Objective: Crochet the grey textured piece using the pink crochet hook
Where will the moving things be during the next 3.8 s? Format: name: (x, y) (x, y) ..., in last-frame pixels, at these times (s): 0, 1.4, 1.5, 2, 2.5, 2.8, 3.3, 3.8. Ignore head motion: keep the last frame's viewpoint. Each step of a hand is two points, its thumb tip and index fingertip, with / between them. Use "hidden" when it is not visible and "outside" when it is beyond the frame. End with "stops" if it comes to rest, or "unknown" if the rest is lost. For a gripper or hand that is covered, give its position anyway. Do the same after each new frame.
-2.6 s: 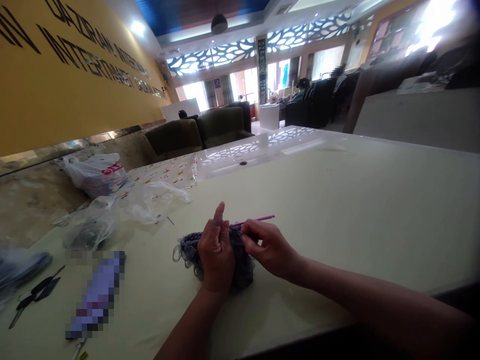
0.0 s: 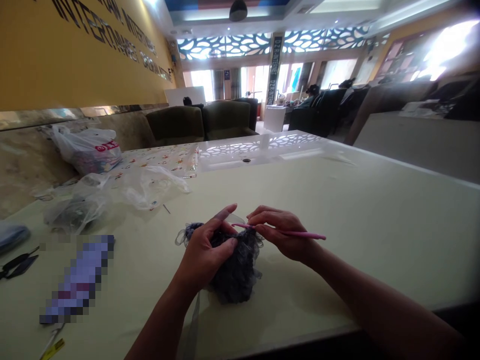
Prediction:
left hand: (236, 239)/(236, 207) (232, 236)/(232, 206) (231, 237)/(233, 210) (231, 234)/(226, 205) (231, 234)/(226, 204) (229, 232)/(229, 207) (226, 227)/(234, 222) (231, 234)/(229, 204)

